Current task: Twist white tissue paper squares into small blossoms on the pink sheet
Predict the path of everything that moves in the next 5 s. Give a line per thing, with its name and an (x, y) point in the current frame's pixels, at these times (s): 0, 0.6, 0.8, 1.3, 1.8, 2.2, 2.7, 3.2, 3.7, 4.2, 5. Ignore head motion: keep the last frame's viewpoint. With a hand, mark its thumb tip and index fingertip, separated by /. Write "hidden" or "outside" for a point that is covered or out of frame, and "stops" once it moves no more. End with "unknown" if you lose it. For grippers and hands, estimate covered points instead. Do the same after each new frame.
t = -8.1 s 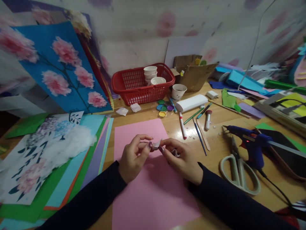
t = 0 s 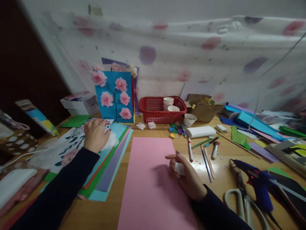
small stack of white tissue squares: (179, 169) (176, 166) (175, 166) (173, 166) (174, 164) (182, 169) (181, 168) (181, 167) (184, 161) (181, 164) (184, 161)
white tissue paper square: hidden hidden hidden hidden hidden (168, 153) (172, 163) (168, 165) (169, 157) (168, 160) (169, 157)
left hand: (116, 127)/(115, 126) (174, 167)/(173, 168) (175, 166)/(175, 162) (172, 163)/(169, 163) (169, 160)/(171, 162) (169, 155)/(163, 155) (174, 169)/(163, 167) (174, 173)/(162, 166) (172, 162)/(165, 160) (171, 164)/(164, 164) (167, 161)/(173, 156)
right hand: (177, 151)/(168, 157) (181, 147)/(172, 154) (180, 147)/(170, 155) (172, 152)/(166, 155) (174, 150)/(167, 155) (174, 155)/(173, 158) (172, 159)/(175, 165) (167, 164)/(171, 168) (173, 156)/(173, 160) (167, 161)/(170, 165) (170, 156)/(169, 159)

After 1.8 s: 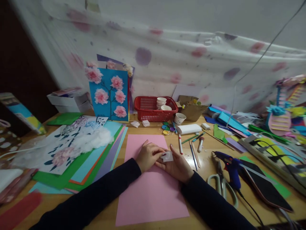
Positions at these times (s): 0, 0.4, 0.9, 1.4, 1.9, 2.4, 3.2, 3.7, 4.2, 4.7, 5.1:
small stack of white tissue squares: (167, 157) (174, 159) (174, 159) (174, 158) (176, 153) (174, 156) (175, 153) (174, 153) (173, 153) (172, 155) (171, 156)
white tissue paper square: hidden (162, 147) (166, 155) (162, 157) (163, 150) (162, 153) (163, 150) (162, 148) (161, 148) (160, 146) (158, 150)
left hand: (163, 153)/(165, 155) (164, 148)/(158, 149) (168, 160)/(158, 159) (167, 164)/(157, 158) (166, 154)/(159, 154) (165, 156)/(158, 157) (162, 154)/(166, 150) (159, 149)/(165, 148) (159, 146)/(164, 146) (156, 142)/(156, 145) (149, 134)/(148, 137)
right hand: (168, 144)/(161, 149) (168, 148)/(166, 151) (166, 151)/(168, 157) (162, 156)/(165, 160) (167, 149)/(166, 153) (161, 154)/(163, 158) (164, 150)/(163, 153) (163, 149)/(162, 152) (163, 148)/(161, 152) (161, 150)/(160, 154) (161, 153)/(160, 155)

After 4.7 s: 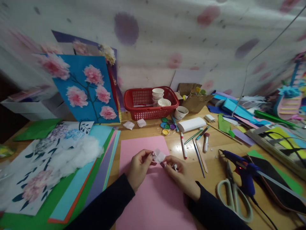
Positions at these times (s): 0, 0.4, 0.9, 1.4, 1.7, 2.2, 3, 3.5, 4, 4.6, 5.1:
small stack of white tissue squares: (175, 167) (175, 168) (177, 166) (178, 155) (177, 157) (177, 157) (176, 159) (177, 158) hidden hidden hidden
white tissue paper square: (160, 157) (158, 160) (161, 158) (161, 151) (160, 152) (161, 154) (161, 151) (162, 151) (164, 153) (164, 158) (162, 157)
left hand: (155, 153)/(156, 155) (146, 146)/(145, 146) (95, 139)/(94, 135) (161, 154)/(165, 147) (157, 155)/(165, 147) (159, 162)/(168, 149) (161, 149)/(158, 149) (144, 139)/(144, 138) (161, 153)/(163, 151) (162, 158)/(156, 156) (165, 160)/(155, 160)
right hand: (162, 162)/(161, 164) (162, 165)/(161, 165) (164, 163)/(163, 163) (166, 152)/(163, 152) (165, 151)/(162, 151) (165, 152)/(163, 153) (164, 154)/(163, 154) (164, 153)/(164, 154) (169, 152)/(164, 154) (167, 160)/(166, 160) (168, 157)/(173, 163)

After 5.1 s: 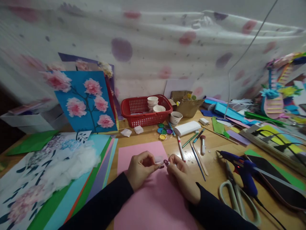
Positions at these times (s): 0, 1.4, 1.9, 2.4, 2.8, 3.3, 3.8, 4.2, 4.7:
small stack of white tissue squares: hidden hidden hidden hidden hidden hidden (171, 171) (171, 168) (162, 158)
left hand: (162, 164)/(153, 166) (161, 165)/(155, 167) (160, 168)/(157, 169) (161, 163)/(162, 161) (153, 150)/(151, 150) (157, 157)/(152, 153) (85, 147)/(89, 145) (172, 173)/(174, 164) (164, 160)/(160, 149)
right hand: (165, 160)/(171, 167) (165, 160)/(166, 165) (162, 164)/(164, 168) unknown

